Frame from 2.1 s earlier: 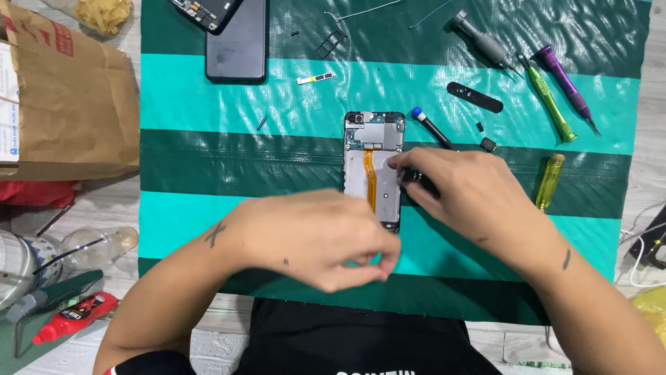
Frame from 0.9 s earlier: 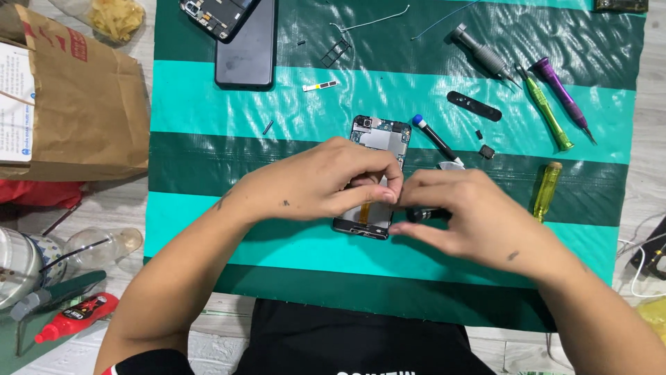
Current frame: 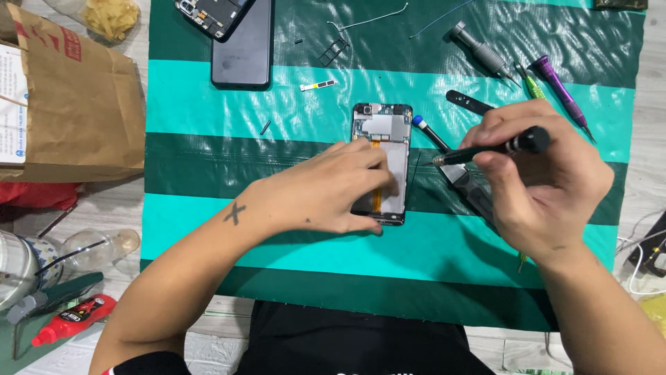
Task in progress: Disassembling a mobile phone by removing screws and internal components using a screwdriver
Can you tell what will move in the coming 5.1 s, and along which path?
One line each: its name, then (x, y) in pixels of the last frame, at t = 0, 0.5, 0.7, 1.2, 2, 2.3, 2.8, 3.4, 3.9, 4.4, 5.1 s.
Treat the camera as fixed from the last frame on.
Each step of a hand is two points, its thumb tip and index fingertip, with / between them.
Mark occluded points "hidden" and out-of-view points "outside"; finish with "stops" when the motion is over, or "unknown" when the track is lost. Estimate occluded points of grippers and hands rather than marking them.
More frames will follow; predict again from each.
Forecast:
opened phone with orange flex cable: (379, 164) (380, 185) (377, 187) (378, 188) (376, 188) (376, 189) (372, 189) (370, 253) (375, 253) (351, 195) (351, 197)
black precision screwdriver: (487, 149) (451, 129) (442, 140) (441, 136) (424, 155) (434, 152) (429, 144) (419, 213) (431, 209) (485, 151) (416, 160)
left hand: (376, 236)/(386, 194) (384, 193)/(392, 136) (381, 193)/(390, 141) (380, 192)/(389, 141) (379, 190)/(388, 141) (378, 190)/(389, 143) (404, 159)/(424, 69) (413, 214)/(436, 115) (399, 245)/(411, 204) (367, 190)/(384, 158) (373, 179)/(376, 170)
right hand: (481, 143)/(492, 141) (442, 132)/(458, 126) (413, 152)/(445, 130) (419, 149)/(445, 128) (401, 164)/(410, 139) (408, 153)/(419, 140) (431, 151)/(424, 122) (402, 182)/(402, 154) (439, 197)/(429, 198) (492, 156)/(491, 140) (404, 163)/(412, 156)

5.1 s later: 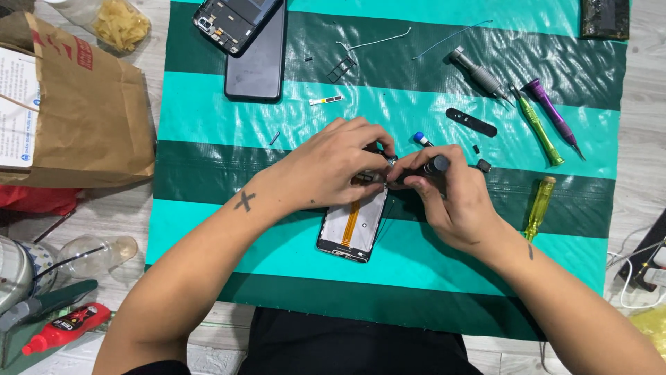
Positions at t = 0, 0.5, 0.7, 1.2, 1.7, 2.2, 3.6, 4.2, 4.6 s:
black precision screwdriver: (419, 171) (420, 171) (423, 167) (419, 175) (399, 178) (399, 177) (439, 150) (427, 153) (428, 151)
left hand: (378, 189)/(381, 180) (379, 189)/(381, 182) (379, 189)/(380, 180) (379, 189)/(380, 180) (390, 189)/(420, 119) (410, 199)/(425, 127) (383, 196)/(378, 186) (374, 151)/(373, 143) (369, 106)/(366, 108)
right hand: (408, 174)/(416, 167) (410, 174)/(418, 167) (413, 167)/(419, 162) (396, 180)/(417, 166) (392, 185)/(393, 163) (389, 189)/(394, 172) (442, 155)/(453, 128) (428, 158)/(434, 134) (430, 156)/(436, 132)

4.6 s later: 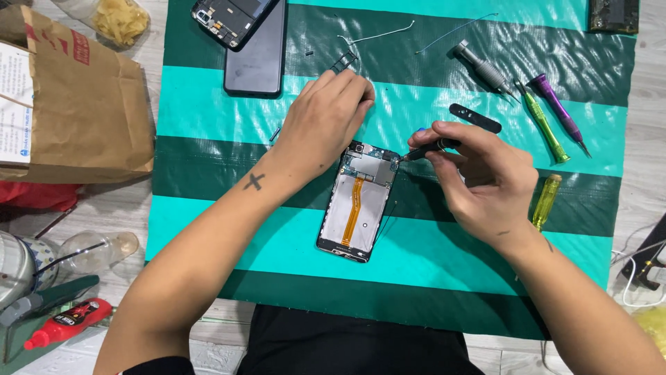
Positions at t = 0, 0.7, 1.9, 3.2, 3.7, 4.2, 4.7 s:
opened phone with orange flex cable: (358, 201) (357, 202) (367, 211) (354, 206) (355, 207) (358, 207) (358, 213)
black precision screwdriver: (430, 148) (425, 150) (408, 158) (400, 159) (407, 155) (417, 153) (455, 144)
left hand: (369, 101)/(367, 104) (372, 160)/(370, 143) (372, 192)/(361, 154) (420, 175)/(437, 108) (415, 164)/(428, 92) (390, 172)/(394, 161) (396, 165)/(392, 160)
right hand: (432, 152)/(438, 128) (430, 153)/(435, 129) (414, 158)/(405, 151) (398, 160)/(400, 154) (417, 156)/(407, 139) (420, 148)/(417, 139) (460, 138)/(474, 113)

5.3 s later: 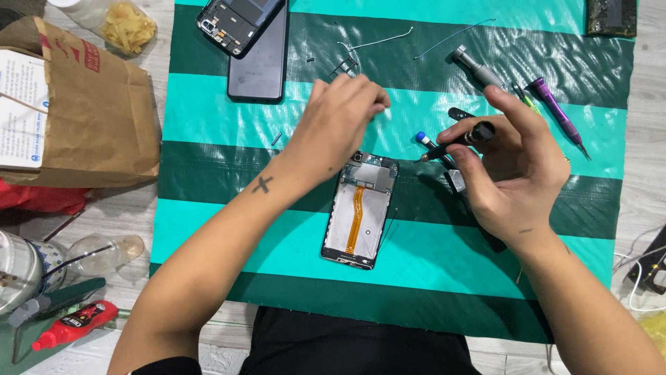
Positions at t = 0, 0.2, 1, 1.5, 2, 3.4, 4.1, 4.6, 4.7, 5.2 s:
opened phone with orange flex cable: (359, 210) (359, 210) (382, 216) stops
black precision screwdriver: (456, 144) (443, 145) (427, 154) (425, 153) (414, 159) (413, 153) (410, 154) (438, 149) (443, 146) (454, 131)
left hand: (382, 107)/(382, 111) (369, 110)/(366, 114) (381, 200)/(379, 164) (337, 119)/(340, 113) (336, 110)/(327, 113) (404, 167)/(430, 99) (382, 165)/(393, 143) (371, 173)/(380, 169) (376, 174)/(379, 166) (386, 132)/(380, 127)
right hand: (454, 143)/(488, 91) (441, 144)/(449, 125) (424, 151)/(437, 142) (420, 152)/(435, 140) (416, 159)/(409, 141) (415, 152)/(407, 123) (404, 157)/(402, 126) (442, 152)/(448, 121) (445, 147)/(454, 115) (465, 129)/(478, 105)

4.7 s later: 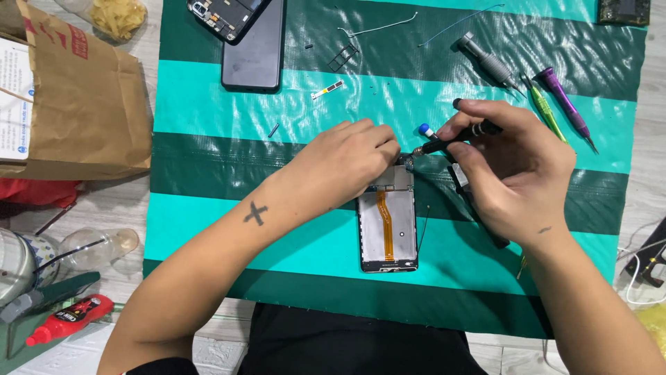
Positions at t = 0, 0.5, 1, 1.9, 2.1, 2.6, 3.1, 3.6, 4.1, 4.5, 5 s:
opened phone with orange flex cable: (387, 213) (387, 213) (387, 213) (405, 204) stops
black precision screwdriver: (452, 140) (464, 124) (446, 143) (434, 148) (431, 144) (425, 139) (421, 140) (419, 143) (409, 149) (408, 148) (401, 152)
left hand: (378, 168)/(382, 160) (390, 125)/(384, 119) (364, 199)/(384, 141) (377, 184)/(391, 138) (385, 185)/(385, 143) (386, 197)/(384, 147) (387, 196)/(385, 146) stops
right hand: (453, 141)/(465, 107) (475, 122)/(491, 97) (436, 148)/(469, 105) (438, 145)/(453, 120) (432, 138)/(444, 120) (427, 133)/(437, 116) (410, 140)/(424, 115) (412, 140)/(426, 121) (400, 150)/(416, 128) (401, 146)/(415, 127) (393, 151)/(402, 131)

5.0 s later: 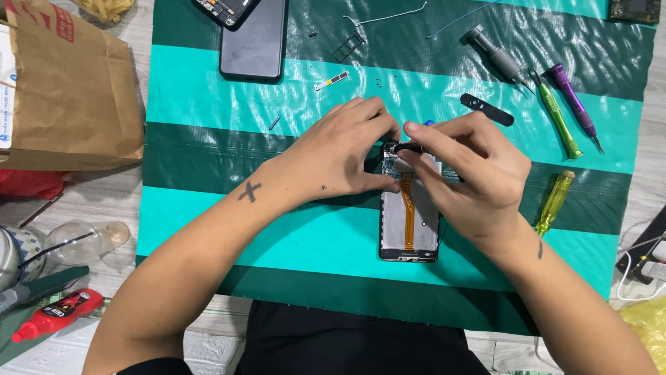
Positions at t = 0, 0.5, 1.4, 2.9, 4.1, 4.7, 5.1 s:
black precision screwdriver: (412, 148) (407, 141) (417, 125) (427, 129) (458, 119) stops
small silver metal bracket: (411, 148) (411, 148) (411, 148) (411, 148) (395, 148) (396, 121) (390, 98)
left hand: (397, 191)/(393, 143) (397, 196)/(396, 137) (402, 153)/(430, 89) (375, 152)/(391, 140) (378, 151)/(388, 148) (387, 119)/(382, 116) (376, 102)/(378, 89)
right hand: (403, 147)/(415, 126) (399, 143)/(398, 124) (412, 124)/(401, 99) (417, 128)/(432, 94) (456, 110)/(473, 83) (453, 110)/(467, 88) (456, 107)/(464, 84)

